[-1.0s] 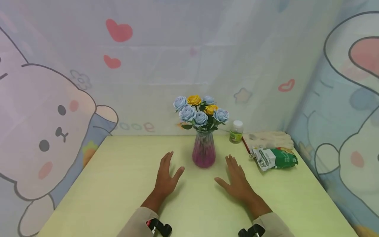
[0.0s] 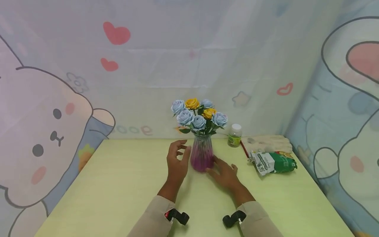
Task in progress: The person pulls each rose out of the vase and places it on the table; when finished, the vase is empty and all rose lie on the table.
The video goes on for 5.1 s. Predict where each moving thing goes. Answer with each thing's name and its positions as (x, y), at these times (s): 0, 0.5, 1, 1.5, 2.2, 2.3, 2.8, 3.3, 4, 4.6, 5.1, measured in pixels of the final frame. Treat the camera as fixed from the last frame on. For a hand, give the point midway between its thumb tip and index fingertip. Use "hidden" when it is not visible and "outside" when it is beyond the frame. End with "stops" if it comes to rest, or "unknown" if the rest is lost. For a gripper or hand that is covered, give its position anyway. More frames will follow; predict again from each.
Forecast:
light blue rose: (185, 118) (185, 118) (186, 117) (183, 116) (157, 113) (155, 113) (142, 113) (137, 120) (122, 128) (123, 134) (170, 138)
left hand: (188, 142) (191, 130) (192, 130) (189, 128) (177, 121) (175, 121) (170, 120) (172, 121) (160, 124) (157, 135) (180, 158)

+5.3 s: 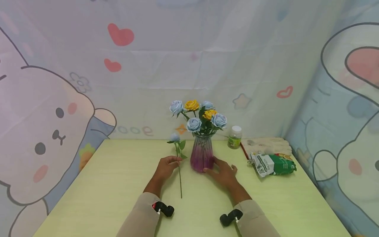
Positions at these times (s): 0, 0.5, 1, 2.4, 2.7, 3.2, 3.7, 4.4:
light blue rose: (175, 138) (189, 147) (189, 147) hidden hidden hidden hidden hidden
light blue rose: (194, 124) (194, 124) (194, 124) (194, 124) (194, 124) (188, 119) (180, 112) (182, 117)
left hand: (180, 159) (184, 162) (186, 163) (195, 139) (198, 135) (193, 130) stops

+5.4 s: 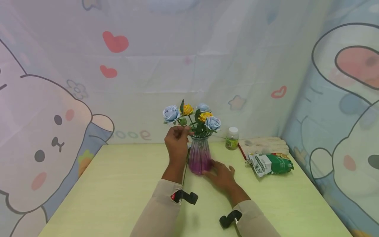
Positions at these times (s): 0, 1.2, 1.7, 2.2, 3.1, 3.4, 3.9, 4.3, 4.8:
light blue rose: (171, 114) (135, 121) (129, 138) (156, 133) (174, 150) stops
left hand: (186, 127) (169, 125) (158, 132) (165, 148) (176, 163) (176, 166) (178, 164) (176, 153) (183, 136)

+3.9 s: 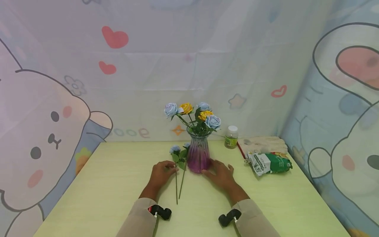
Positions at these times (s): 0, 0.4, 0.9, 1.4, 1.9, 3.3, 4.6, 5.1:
light blue rose: (171, 109) (171, 109) (171, 109) (171, 109) (169, 109) (131, 123) (110, 125) (145, 127)
left hand: (176, 163) (174, 151) (182, 134) (189, 128) (188, 126) (164, 122) (146, 126) (161, 142)

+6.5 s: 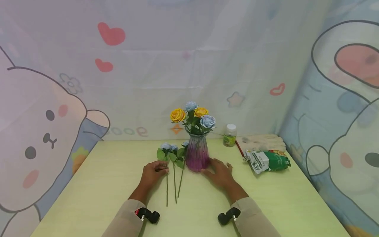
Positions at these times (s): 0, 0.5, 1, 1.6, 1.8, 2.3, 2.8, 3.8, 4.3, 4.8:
yellow rose: (178, 115) (178, 115) (178, 115) (178, 115) (178, 115) (178, 116) (170, 111) (155, 107) (146, 104) (126, 124)
left hand: (169, 164) (169, 164) (171, 152) (180, 130) (182, 127) (186, 125) (180, 119) (175, 119) (176, 118) (164, 121)

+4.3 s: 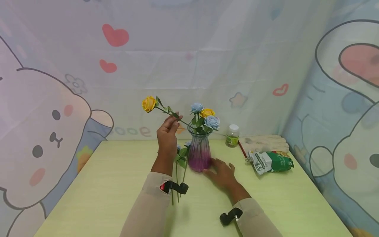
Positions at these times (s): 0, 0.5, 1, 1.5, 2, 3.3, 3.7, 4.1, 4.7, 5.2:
yellow rose: (149, 104) (130, 123) (122, 132) (118, 133) (144, 132) (151, 145) (155, 146) (152, 150) stops
left hand: (178, 119) (167, 121) (157, 123) (152, 128) (160, 145) (161, 162) (161, 165) (160, 166) (159, 169) (161, 160)

